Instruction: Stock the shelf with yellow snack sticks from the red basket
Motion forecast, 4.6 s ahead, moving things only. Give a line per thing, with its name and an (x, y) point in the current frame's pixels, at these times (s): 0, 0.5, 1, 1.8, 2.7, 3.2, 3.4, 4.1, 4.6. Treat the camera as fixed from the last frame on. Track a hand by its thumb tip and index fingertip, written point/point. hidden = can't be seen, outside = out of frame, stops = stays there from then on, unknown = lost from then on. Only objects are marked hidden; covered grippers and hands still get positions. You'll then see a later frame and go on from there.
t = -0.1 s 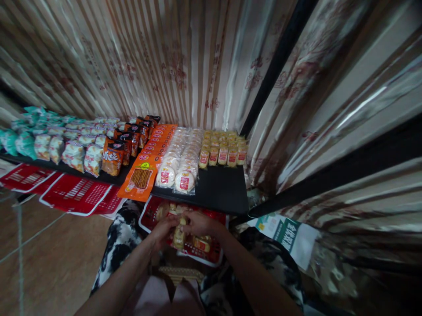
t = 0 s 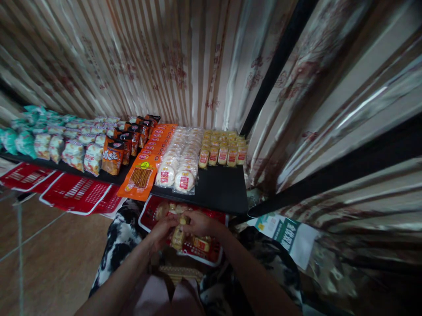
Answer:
yellow snack packet with red label: (179, 235) (177, 228) (179, 206) (205, 181) (214, 177) (216, 171) (220, 167) (216, 161) (213, 160)
right hand: (182, 229)/(181, 224) (187, 233)/(177, 216) (188, 211)/(183, 207) (210, 185)/(207, 193) (222, 174)/(227, 165) (219, 169)/(225, 163) (219, 170)/(222, 165) (219, 165)/(220, 159) (216, 165)/(220, 159)

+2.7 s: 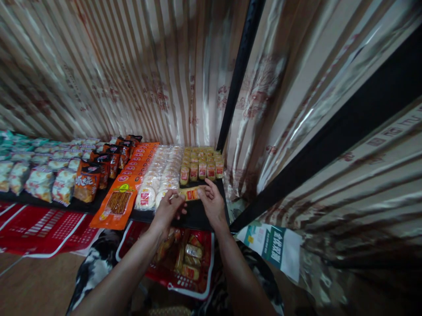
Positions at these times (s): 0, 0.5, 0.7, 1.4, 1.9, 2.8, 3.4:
yellow snack packet with red label: (192, 194) (194, 187) (198, 183) (195, 177) stops
left hand: (187, 195)/(181, 195) (197, 196)/(189, 196) (199, 193)/(195, 192) (199, 204)/(197, 190) stops
right hand: (199, 190)/(204, 180) (197, 185)/(203, 178) (197, 186)/(201, 180) (198, 181)/(200, 174) (196, 181)/(199, 174) (199, 183)/(196, 178) (201, 184)/(196, 181)

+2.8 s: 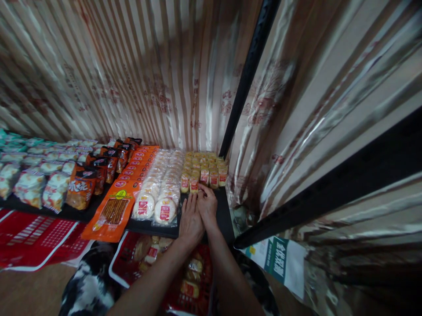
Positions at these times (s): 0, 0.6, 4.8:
left hand: (203, 213)/(202, 196) (202, 213)/(201, 196) (164, 307)/(174, 277)
right hand: (201, 192)/(197, 186) (203, 193)/(198, 189) (176, 251)/(178, 245)

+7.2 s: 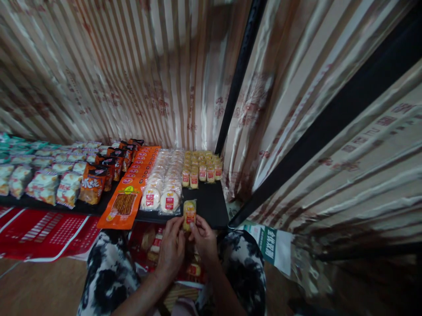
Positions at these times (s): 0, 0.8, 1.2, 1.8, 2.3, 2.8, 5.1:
yellow snack packet with red label: (189, 215) (203, 185) (206, 180) stops
left hand: (182, 231)/(185, 218) (197, 199)/(200, 188) (202, 197)/(205, 186) (205, 197)/(205, 188) (204, 197)/(205, 188) (204, 198)/(205, 188) (170, 251)/(173, 249)
right hand: (191, 223)/(192, 216) (206, 190)/(206, 185) (208, 186)/(209, 181) (207, 187)/(209, 178) (206, 187)/(207, 180) (206, 188)/(207, 180) (179, 249)/(177, 254)

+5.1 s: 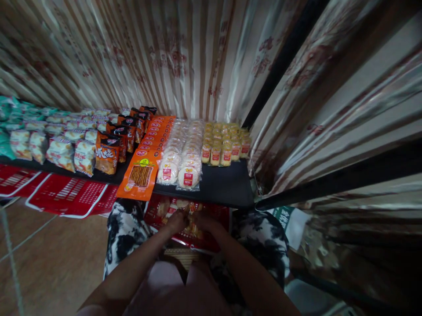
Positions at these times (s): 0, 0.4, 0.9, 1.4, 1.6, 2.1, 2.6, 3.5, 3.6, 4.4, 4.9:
yellow snack packet with red label: hidden hidden hidden (191, 213) (192, 214) (199, 223) (204, 226) (218, 205) (219, 202) (230, 178) (236, 172)

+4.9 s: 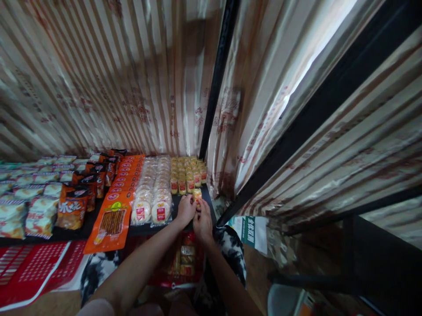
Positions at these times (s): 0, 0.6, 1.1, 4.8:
yellow snack packet with red label: (197, 197) (201, 185) (199, 182) (198, 183)
left hand: (195, 202)/(195, 200) (200, 196)/(203, 192) unknown
right hand: (197, 213)/(198, 199) (201, 199)/(201, 190) (200, 195)/(199, 186) (166, 259)/(163, 261)

